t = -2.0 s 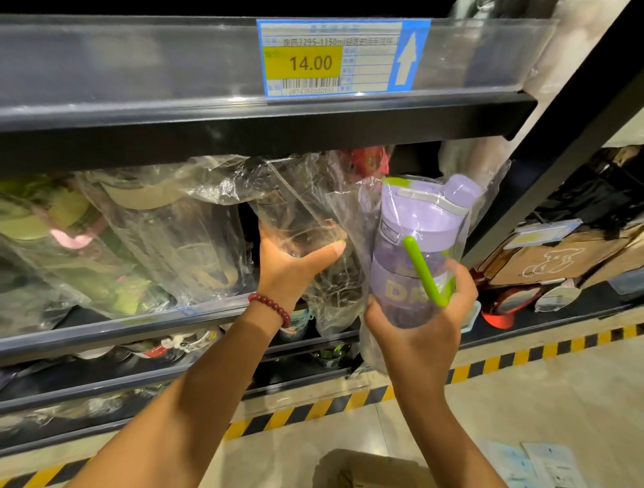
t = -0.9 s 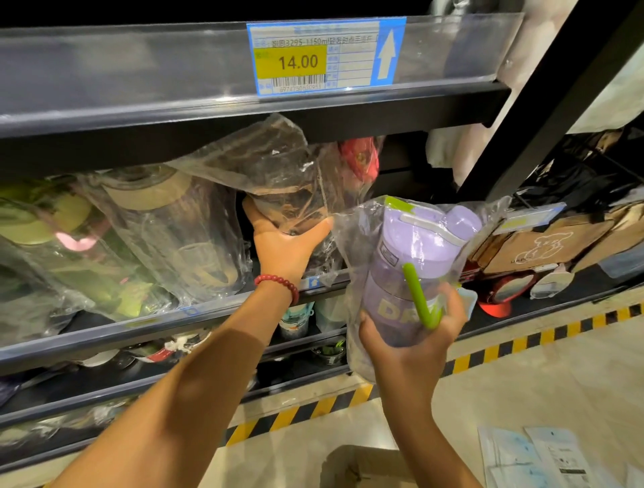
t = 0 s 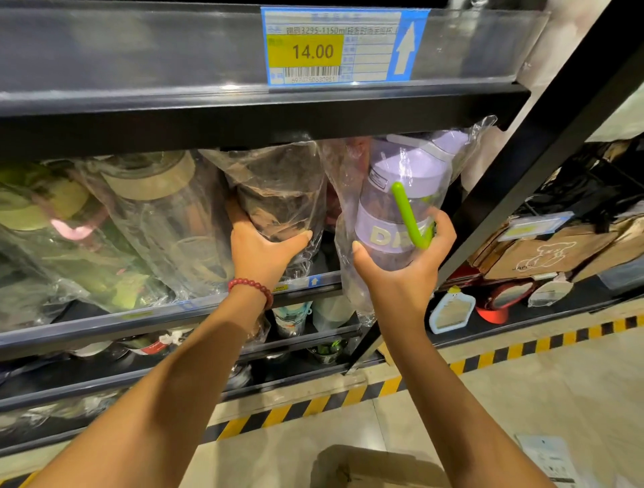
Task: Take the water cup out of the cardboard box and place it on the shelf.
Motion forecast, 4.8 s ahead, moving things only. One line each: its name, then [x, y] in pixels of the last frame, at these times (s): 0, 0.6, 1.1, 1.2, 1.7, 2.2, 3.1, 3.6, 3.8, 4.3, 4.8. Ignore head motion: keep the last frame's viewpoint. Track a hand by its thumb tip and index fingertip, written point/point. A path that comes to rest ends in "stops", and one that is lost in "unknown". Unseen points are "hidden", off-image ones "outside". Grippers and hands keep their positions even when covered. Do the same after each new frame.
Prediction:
smoky clear bottle with black lid: [277, 201] [273, 209] [273, 208] [273, 208] [273, 207] [274, 202] [275, 201] [281, 216] [279, 223] [279, 223] hidden
lavender bottle with green handle: [399, 209] [378, 216] [385, 208] [387, 207] [394, 200] [392, 204] [378, 202] [375, 210] [373, 217] [373, 217] hidden
right hand: [358, 247]/[420, 207] [348, 267]/[402, 208] unknown

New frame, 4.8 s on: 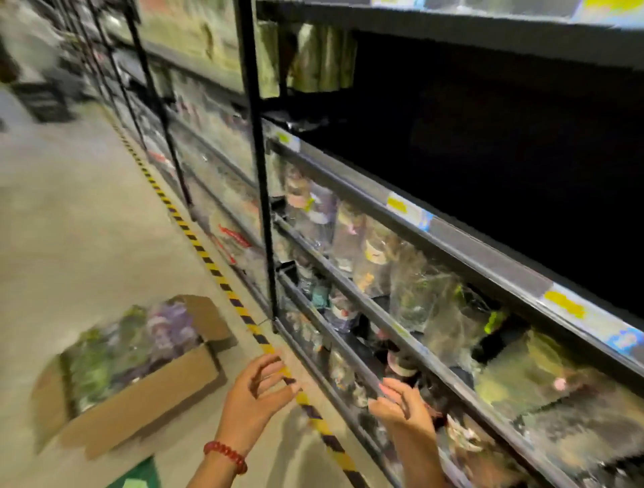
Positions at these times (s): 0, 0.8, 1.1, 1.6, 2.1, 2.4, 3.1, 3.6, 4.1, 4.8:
green bottle with front loop on lid: [93, 367] [93, 367] [93, 367] [93, 367] [91, 366] [98, 372] [63, 330] [58, 182] [124, 65] [270, 118]
green bottle with grey lettering: [133, 344] [133, 344] [133, 344] [133, 344] [136, 342] [141, 345] [132, 303] [134, 192] [201, 113] [321, 148]
left hand: [311, 401]/[284, 357] [16, 380]/outside [33, 334]/[20, 327] [68, 325]/[56, 330] [93, 346]/[70, 362] [103, 351]/[80, 372] [68, 314]/[50, 321] [58, 187]/[47, 177] [111, 74]/[118, 58] [271, 112]/[257, 101]
right hand: [366, 411]/[373, 383] [105, 342]/[118, 329] [102, 303]/[110, 296] [102, 312]/[113, 306] [110, 333]/[137, 326] [113, 341]/[139, 325] [100, 296]/[132, 284] [100, 188]/[134, 175] [167, 106]/[203, 81] [287, 122]/[338, 121]

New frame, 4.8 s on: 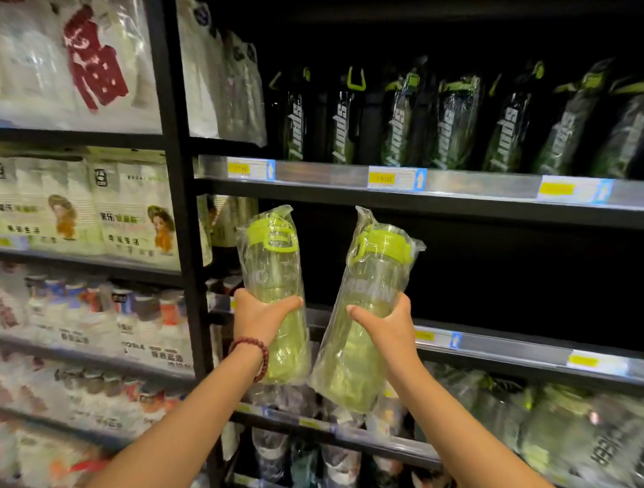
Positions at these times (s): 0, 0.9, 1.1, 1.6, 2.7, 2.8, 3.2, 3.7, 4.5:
green bottle with front loop on lid: [275, 297] [286, 256] [283, 250] [282, 252] [285, 253] [281, 251] [274, 249] [275, 247] [272, 241]
green bottle with grey lettering: [368, 314] [356, 269] [362, 268] [367, 263] [333, 258] [330, 257] [315, 255] [314, 252] [307, 242]
left hand: [301, 295]/[251, 283] [301, 246]/[273, 246] [294, 243]/[270, 247] [298, 260]/[272, 252] [295, 283]/[271, 262] [294, 281]/[269, 263] [283, 276]/[264, 255] [283, 272]/[263, 250] [213, 350]/[189, 334]
right hand: [347, 304]/[385, 284] [344, 252]/[370, 251] [352, 253]/[375, 253] [353, 256]/[384, 256] [319, 294]/[340, 281] [315, 293]/[337, 282] [301, 282]/[318, 290] [300, 277]/[324, 264] [229, 332]/[236, 314]

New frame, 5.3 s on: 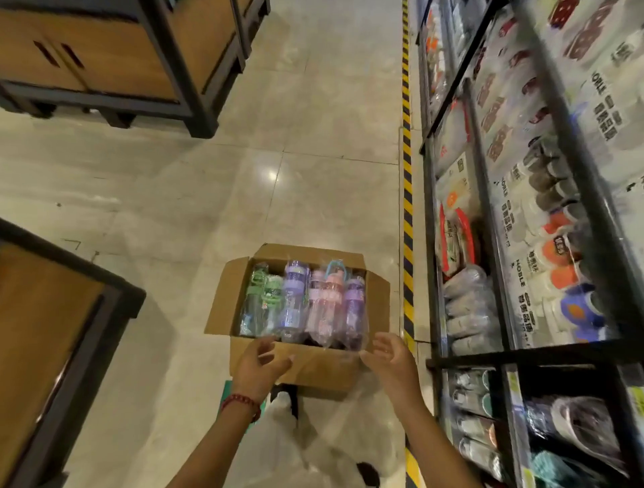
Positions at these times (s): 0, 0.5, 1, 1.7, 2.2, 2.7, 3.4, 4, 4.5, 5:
clear bottle with periwinkle lid and band: [294, 300] [294, 300] [293, 298] [293, 298] [297, 233] [343, 130] [510, 117] outside hidden hidden
pink bottle with blue strap: [330, 305] [330, 305] [330, 302] [324, 305] [346, 247] [471, 171] outside hidden hidden hidden
left hand: [294, 360]/[277, 341] [278, 300]/[267, 289] [296, 299]/[279, 289] [304, 297]/[287, 292] [311, 238]/[301, 231] [357, 148]/[353, 126] [504, 141]/[546, 83] outside unknown
right hand: [359, 353]/[371, 334] [313, 297]/[327, 292] [322, 295]/[341, 295] [312, 298]/[328, 295] [336, 245]/[353, 231] [443, 179]/[475, 147] outside unknown

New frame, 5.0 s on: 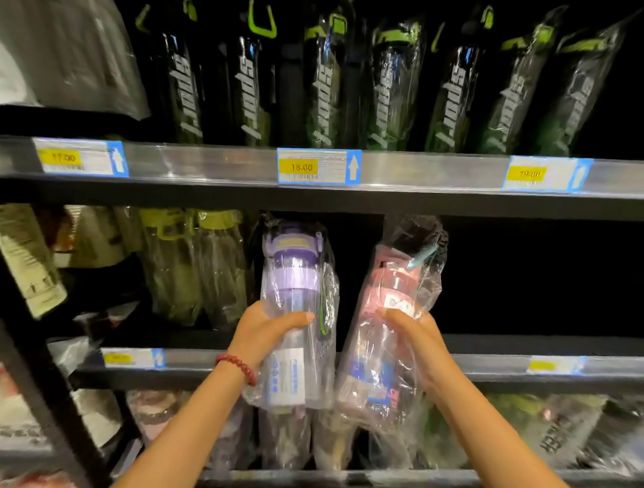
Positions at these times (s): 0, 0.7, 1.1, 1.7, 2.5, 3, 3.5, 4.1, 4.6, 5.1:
clear bottle with periwinkle lid and band: [294, 314] [307, 276] [293, 279] [284, 275] [285, 275] [287, 270] [287, 266] stops
pink bottle with blue strap: [385, 332] [429, 303] [396, 292] [364, 286] [363, 289] [358, 280] [357, 278] [355, 274] [344, 267] [344, 267]
left hand: [318, 315]/[300, 321] [326, 281]/[317, 282] [310, 295]/[292, 273] [299, 299]/[285, 265] [295, 311]/[275, 308] [295, 302]/[269, 286] [294, 297]/[271, 275] [290, 289]/[270, 268] [274, 325]/[245, 294] outside
right hand: [376, 314]/[379, 305] [413, 275]/[434, 282] [366, 279]/[393, 271] [341, 277]/[351, 282] [330, 310]/[348, 296] [339, 309]/[355, 315] [328, 298]/[353, 289] [329, 294]/[358, 273] [358, 313]/[371, 296] outside

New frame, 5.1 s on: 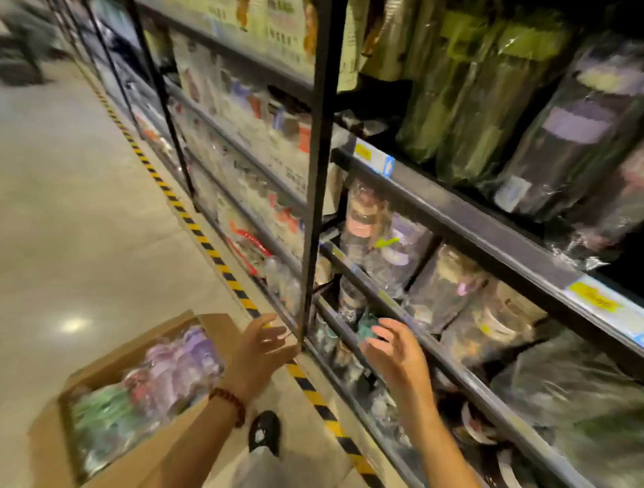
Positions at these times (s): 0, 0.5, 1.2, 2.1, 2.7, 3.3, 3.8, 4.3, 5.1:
pink-lidded bottle with lilac band: [166, 374] [166, 374] [166, 374] [163, 376] [159, 375] [93, 298] [32, 164] [103, 143] outside
purple bottle with flower-decorated band: [203, 354] [203, 354] [203, 354] [204, 355] [199, 359] [169, 286] [164, 177] [257, 182] hidden
left hand: [306, 352]/[287, 323] [125, 396]/[103, 374] [109, 374]/[97, 372] [170, 369]/[153, 385] [169, 367]/[150, 378] [108, 292]/[98, 294] [35, 168]/[49, 155] [64, 158]/[122, 124] outside
right hand: [354, 346]/[370, 319] [189, 363]/[201, 342] [147, 345]/[158, 332] [185, 357]/[210, 343] [181, 360]/[200, 349] [144, 288]/[166, 278] [120, 173]/[168, 164] [164, 175]/[270, 162] unknown

